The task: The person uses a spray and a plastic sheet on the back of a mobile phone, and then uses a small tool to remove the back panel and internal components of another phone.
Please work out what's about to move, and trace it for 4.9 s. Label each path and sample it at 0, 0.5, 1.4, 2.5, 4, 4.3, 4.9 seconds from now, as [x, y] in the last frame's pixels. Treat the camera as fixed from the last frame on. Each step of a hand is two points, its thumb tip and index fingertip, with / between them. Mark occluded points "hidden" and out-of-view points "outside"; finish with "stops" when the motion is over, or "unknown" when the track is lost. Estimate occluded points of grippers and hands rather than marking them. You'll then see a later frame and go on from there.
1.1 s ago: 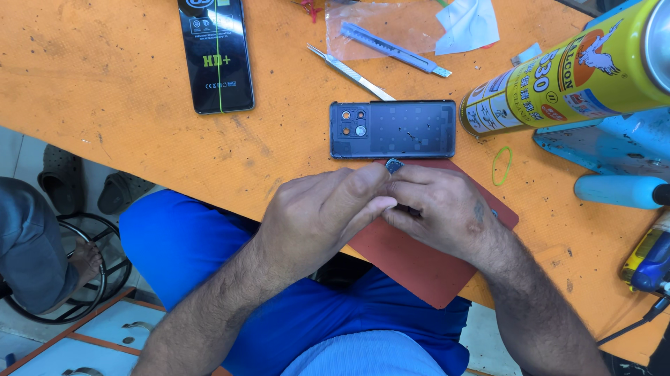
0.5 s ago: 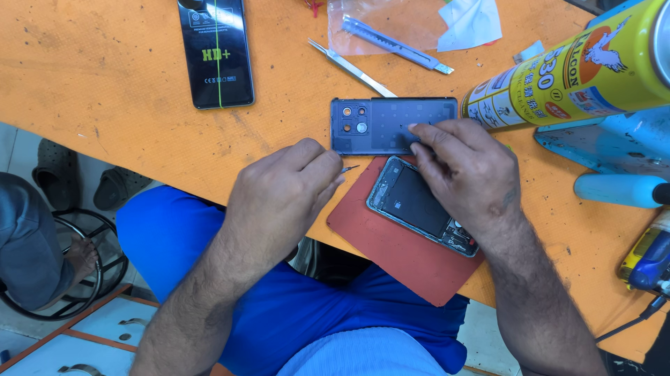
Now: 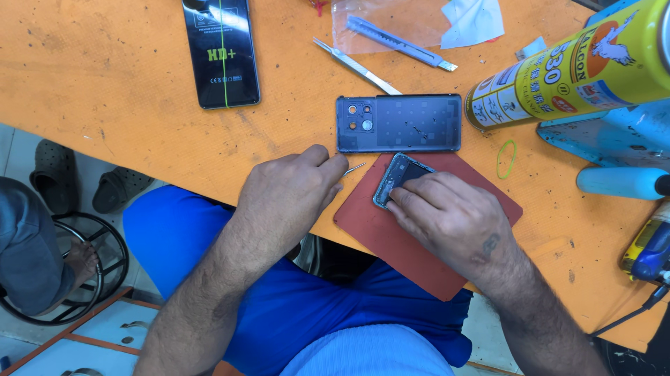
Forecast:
left hand: [338, 193]/[331, 174] [337, 191]/[332, 171] [337, 192]/[331, 172] [349, 182]/[344, 162] [334, 189]/[345, 171] [336, 192]/[343, 174] [330, 195]/[336, 182]
right hand: [394, 211]/[398, 196] [399, 219]/[392, 200] [391, 216]/[386, 201] [406, 214]/[413, 163] [459, 214]/[449, 187] [411, 200]/[416, 172] [420, 187]/[396, 170]

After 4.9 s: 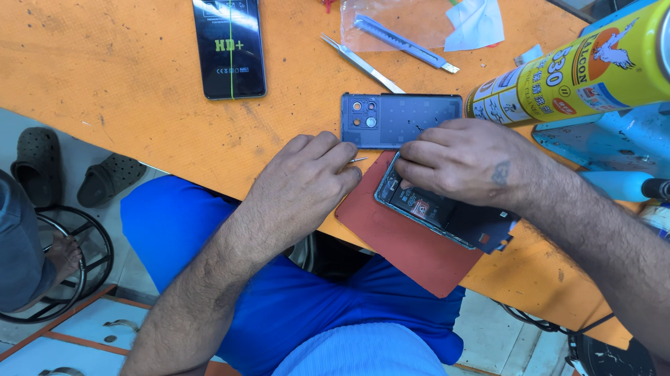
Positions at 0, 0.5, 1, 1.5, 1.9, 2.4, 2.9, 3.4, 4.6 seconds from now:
small black phone speaker module: [389, 181] [389, 181] [388, 181] [387, 180] [384, 171] [384, 169] [383, 174] [385, 178] [363, 121]
left hand: [339, 188]/[345, 176] [361, 196]/[356, 186] [377, 215]/[365, 196] [392, 204]/[370, 191] [382, 189]/[368, 185] [383, 190]/[371, 171] [377, 204]/[386, 151] [363, 212]/[395, 147] [345, 156]/[373, 88]
right hand: [427, 183]/[405, 166] [422, 183]/[391, 167] [422, 188]/[392, 166] [414, 180]/[393, 158] [438, 175]/[426, 146] [454, 157]/[454, 147] [479, 160]/[480, 152] [464, 172]/[466, 161] [428, 226]/[434, 163]

